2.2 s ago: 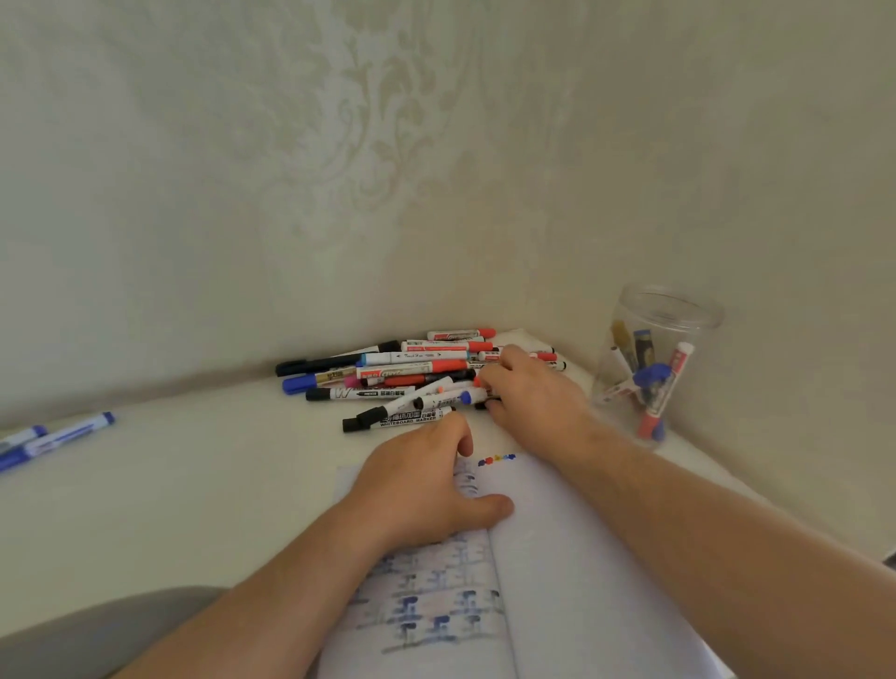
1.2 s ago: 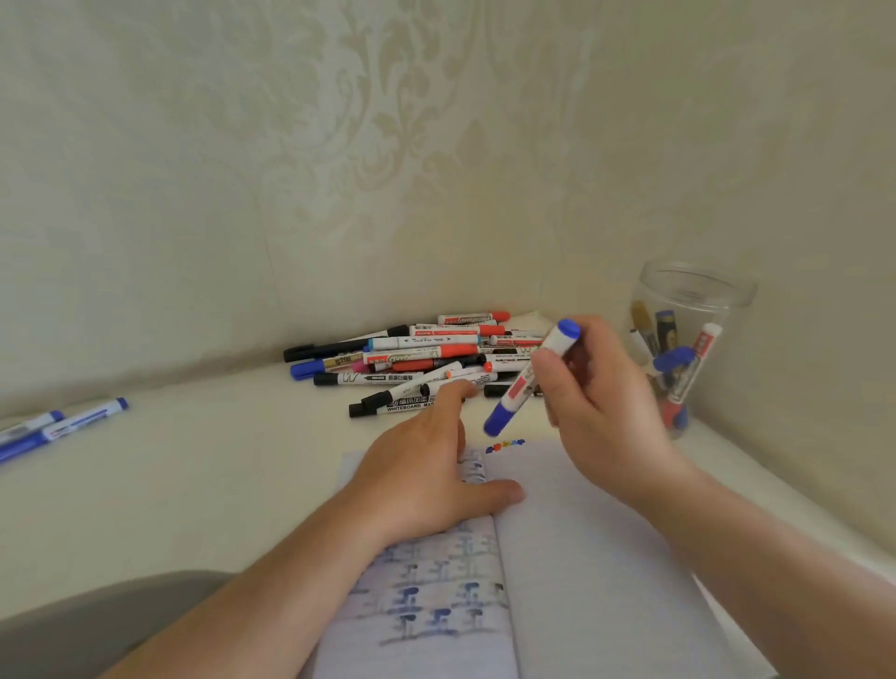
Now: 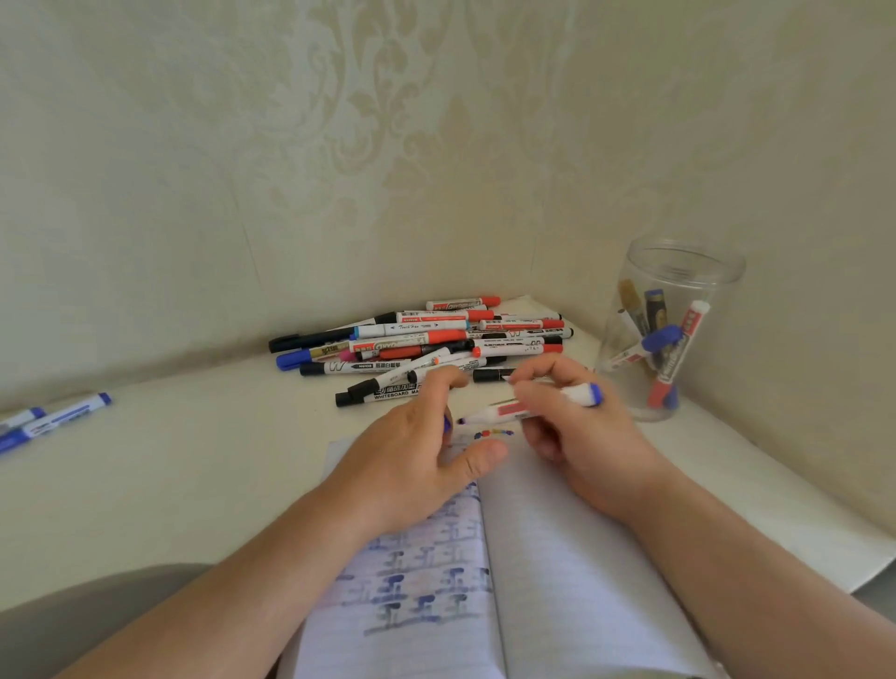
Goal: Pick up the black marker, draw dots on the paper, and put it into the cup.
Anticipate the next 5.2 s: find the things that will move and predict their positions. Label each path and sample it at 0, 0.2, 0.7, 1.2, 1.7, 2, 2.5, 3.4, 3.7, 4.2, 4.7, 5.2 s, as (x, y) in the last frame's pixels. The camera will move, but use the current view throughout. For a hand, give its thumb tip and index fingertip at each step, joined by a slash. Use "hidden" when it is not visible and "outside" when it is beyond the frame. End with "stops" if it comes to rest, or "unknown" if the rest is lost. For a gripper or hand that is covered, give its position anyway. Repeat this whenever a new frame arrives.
white marker with blue cap: (532, 406) (624, 344) (574, 381) (566, 384) (565, 385) (568, 385) (566, 386) (539, 393) (508, 399) (497, 406) outside (686, 327)
left hand: (502, 442)/(474, 383) (503, 471)/(494, 431) (502, 471)/(508, 445) (504, 469)/(521, 438) (503, 468)/(520, 437) (503, 469)/(519, 440) (504, 468)/(521, 438) (461, 424)/(456, 391) (453, 421)/(456, 384) (443, 420)/(460, 393) (507, 469)/(465, 407) (506, 467)/(463, 408)
right hand: (511, 384)/(520, 387) (639, 309)/(608, 330) (528, 396)/(555, 399) (532, 404)/(559, 405) (531, 406)/(557, 406) (536, 405)/(563, 403) (534, 406)/(561, 405) (555, 388)/(528, 391) (526, 393)/(517, 392) (516, 393)/(506, 399) (793, 172)/(850, 161) (712, 249)/(701, 262)

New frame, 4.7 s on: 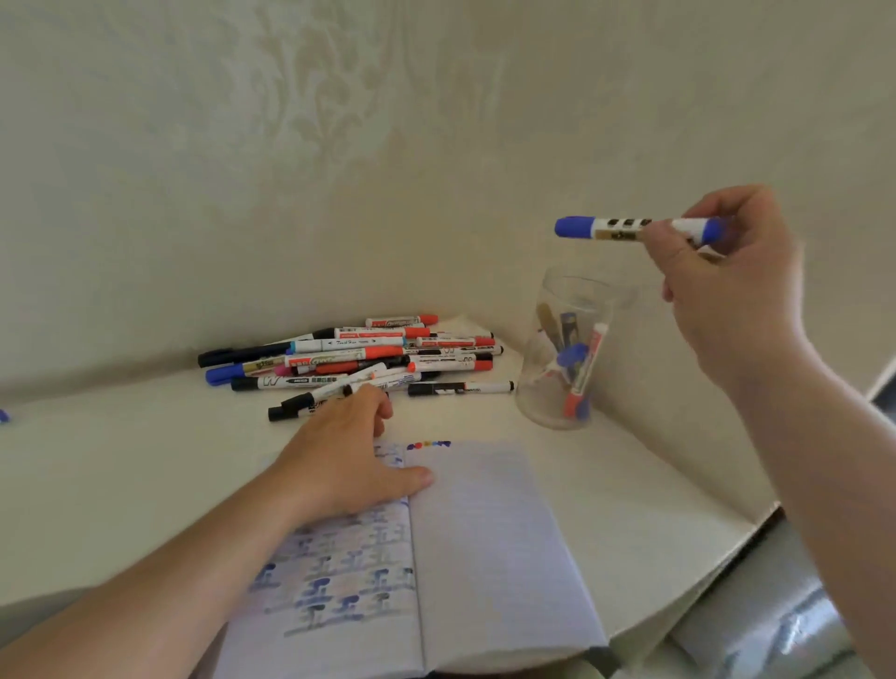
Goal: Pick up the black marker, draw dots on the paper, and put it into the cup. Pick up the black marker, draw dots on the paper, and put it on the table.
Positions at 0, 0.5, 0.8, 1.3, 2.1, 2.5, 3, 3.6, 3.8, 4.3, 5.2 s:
white marker with blue cap: (638, 230) (578, 342) (567, 356) stops
slim black-and-white marker: (461, 388) (461, 388) (461, 388) (448, 389) (422, 425) (524, 376) (517, 383) (510, 400) stops
left hand: (435, 475)/(398, 417) (434, 472)/(396, 419) (434, 470)/(398, 420) (432, 469)/(394, 417) (408, 423)/(384, 436) (403, 437)/(393, 436) (439, 474)/(456, 455) (454, 472)/(468, 434) (451, 471)/(465, 434) (450, 470)/(465, 436) (388, 414)/(414, 415)
right hand: (658, 220)/(695, 215) (610, 278)/(602, 289) (587, 267)/(600, 300) (455, 388)/(449, 384) (405, 430)/(408, 417) (515, 388)/(508, 383) (467, 387)/(480, 384) (476, 413)/(494, 414) (473, 416)/(490, 416) (474, 417)/(490, 417) (467, 404)/(494, 400)

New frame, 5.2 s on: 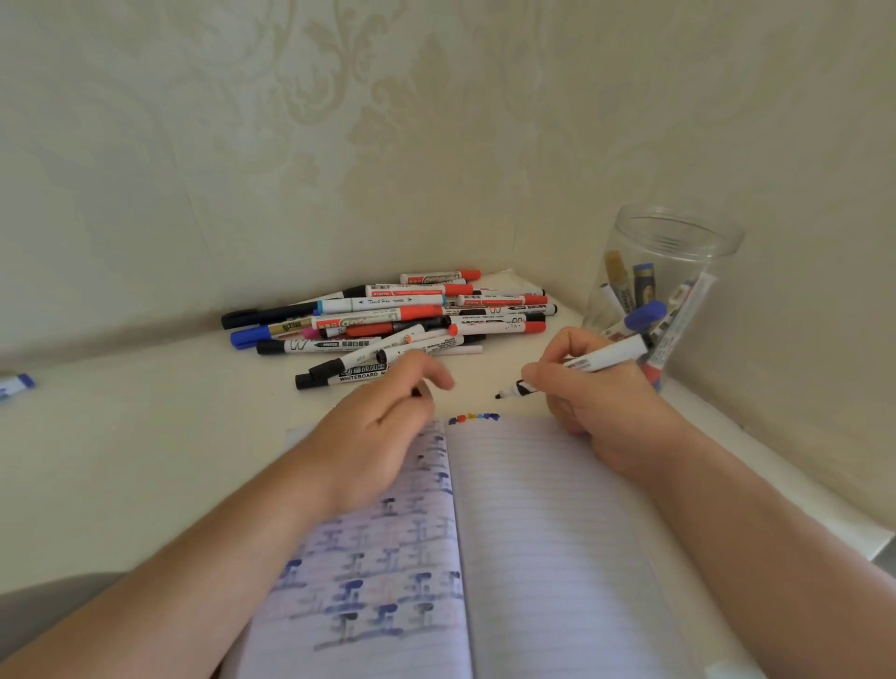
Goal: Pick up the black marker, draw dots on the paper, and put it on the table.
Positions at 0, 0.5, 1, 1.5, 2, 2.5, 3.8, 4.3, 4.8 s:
slim black-and-white marker: (571, 368) (531, 373) (495, 380) (399, 339) outside outside (59, 455) (75, 369) (45, 377)
white marker with black cap: (350, 375) (350, 375) (350, 375) (350, 375) (350, 375) (350, 375) (495, 372) (488, 389) (499, 390)
left hand: (427, 388)/(458, 389) (437, 393)/(433, 380) (425, 386)/(440, 380) (337, 349)/(354, 330) outside (358, 372)/(349, 347) (67, 463)/(93, 430) (55, 382)/(87, 370) (472, 363)/(472, 357)
right hand: (519, 376)/(554, 373) (567, 355)/(509, 365) (518, 374)/(505, 377) (571, 317)/(528, 330) (537, 345)/(520, 362) (510, 380)/(510, 387) (534, 341)/(522, 371) (529, 347)/(515, 380) (526, 347)/(523, 383)

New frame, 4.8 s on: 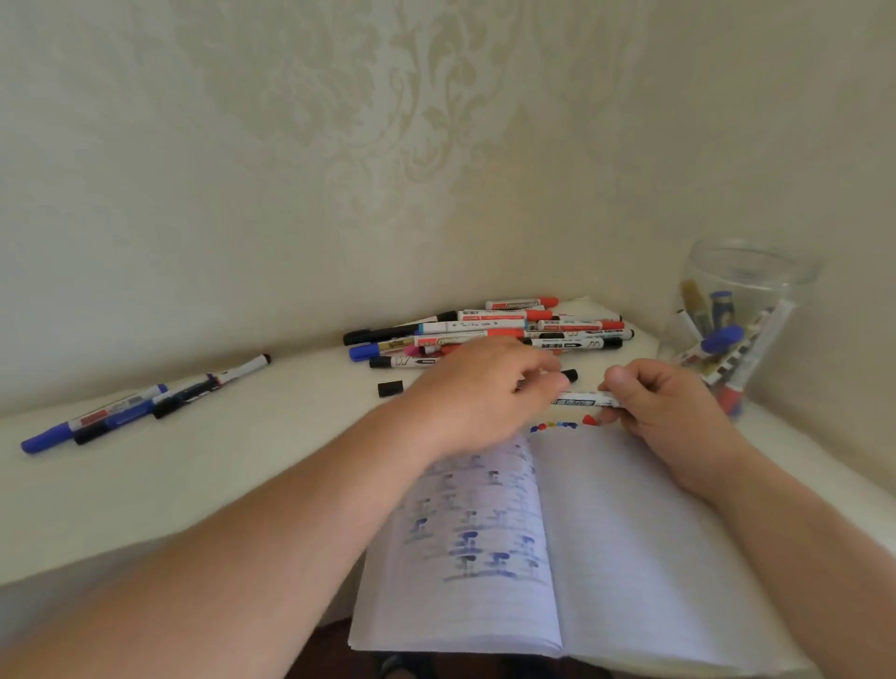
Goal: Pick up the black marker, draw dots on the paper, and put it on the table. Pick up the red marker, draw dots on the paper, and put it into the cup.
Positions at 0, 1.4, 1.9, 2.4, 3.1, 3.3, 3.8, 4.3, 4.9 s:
white marker with black cap: (581, 399) (687, 372) (653, 387) (645, 393) (648, 394) (651, 391) (650, 380) (604, 388) (577, 393)
left hand: (557, 374)/(556, 371) (558, 452)/(566, 442) (561, 445)/(586, 431) (559, 445)/(582, 437) (559, 447)/(583, 437) (560, 447)/(583, 436) (494, 408)/(527, 370) (517, 409)/(529, 365) (507, 382)/(514, 389)
right hand: (606, 364)/(602, 397) (636, 364)/(672, 376) (603, 400)/(626, 406) (600, 408)/(629, 416) (602, 407)/(631, 415) (603, 408)/(626, 413) (600, 388)/(622, 385) (629, 377)/(589, 381) (590, 407)/(581, 392)

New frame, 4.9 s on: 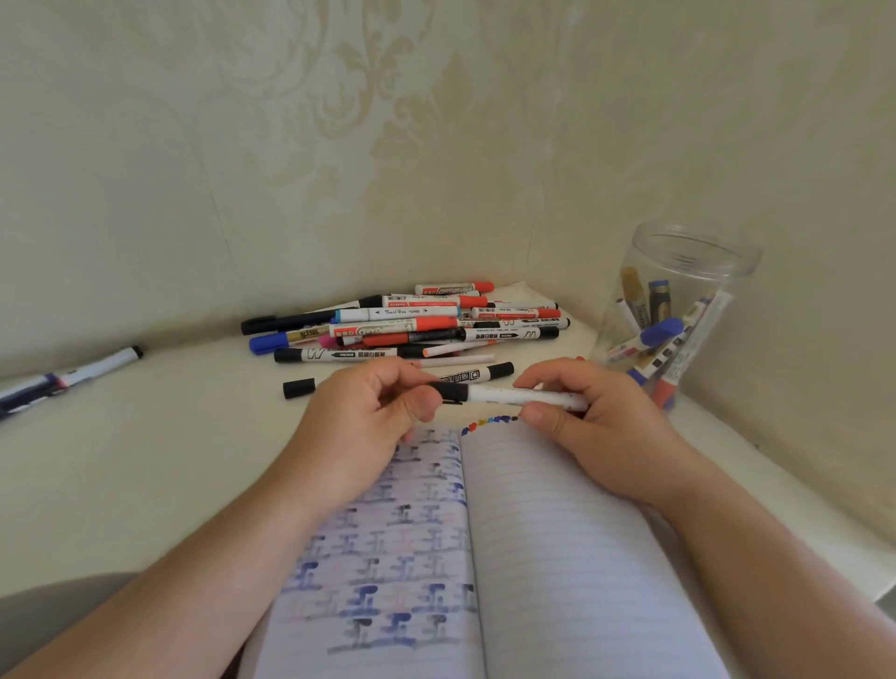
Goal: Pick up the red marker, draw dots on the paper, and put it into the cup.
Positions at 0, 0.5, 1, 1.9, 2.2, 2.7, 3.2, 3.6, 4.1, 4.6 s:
white marker with black cap: (511, 396) (509, 408) (512, 389) (780, 184) (719, 286) (698, 315) stops
slim white marker with red cap: (546, 397) (546, 397) (546, 397) (546, 397) (546, 397) (556, 405) (528, 395) (528, 425) (526, 434) (645, 363)
left hand: (432, 384)/(440, 391) (442, 393)/(443, 423) (440, 378)/(444, 422) (514, 498)/(455, 455) (518, 502)/(455, 450) (516, 500)/(451, 448) (519, 492)/(479, 405) (480, 436)/(486, 416) (493, 442)/(508, 430) (512, 485)/(497, 425)
right hand: (525, 409)/(515, 394) (516, 409)/(502, 393) (516, 398)/(517, 374) (792, 158)/(801, 165) (694, 213)/(730, 262) (583, 395)/(543, 385) (536, 370)/(546, 374) (502, 418)/(511, 423) (501, 420)/(531, 435) (633, 330)/(611, 340)

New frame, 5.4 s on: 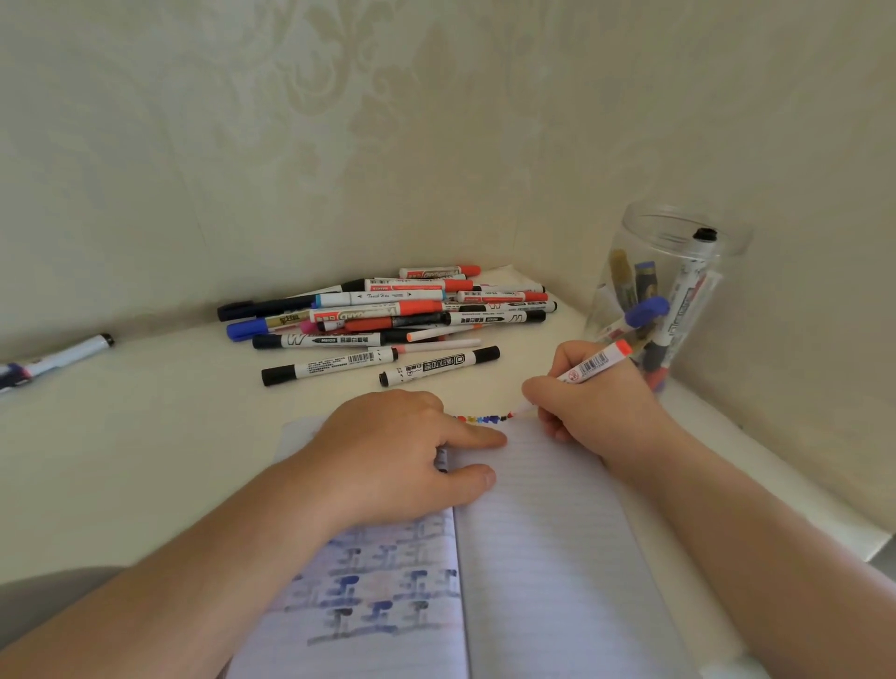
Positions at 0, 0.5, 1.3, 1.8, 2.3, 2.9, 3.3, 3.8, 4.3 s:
slim white marker with red cap: (574, 377) (573, 378) (580, 375) (542, 372) (509, 392) (490, 400) (555, 310) (694, 225) (613, 328)
left hand: (498, 463)/(514, 418) (499, 465)/(513, 419) (490, 451)/(508, 414) (437, 403)/(434, 375) (453, 418)/(459, 396) (429, 376)/(422, 403) (485, 441)/(428, 386) (499, 466)/(445, 403) (498, 467)/(444, 408)
right hand: (529, 389)/(557, 394) (529, 397)/(556, 398) (531, 390)/(561, 392) (566, 364)/(520, 365) (515, 387)/(508, 384) (497, 404)/(487, 386) (600, 332)/(600, 326) (706, 166)/(700, 196) (678, 186)/(670, 232)

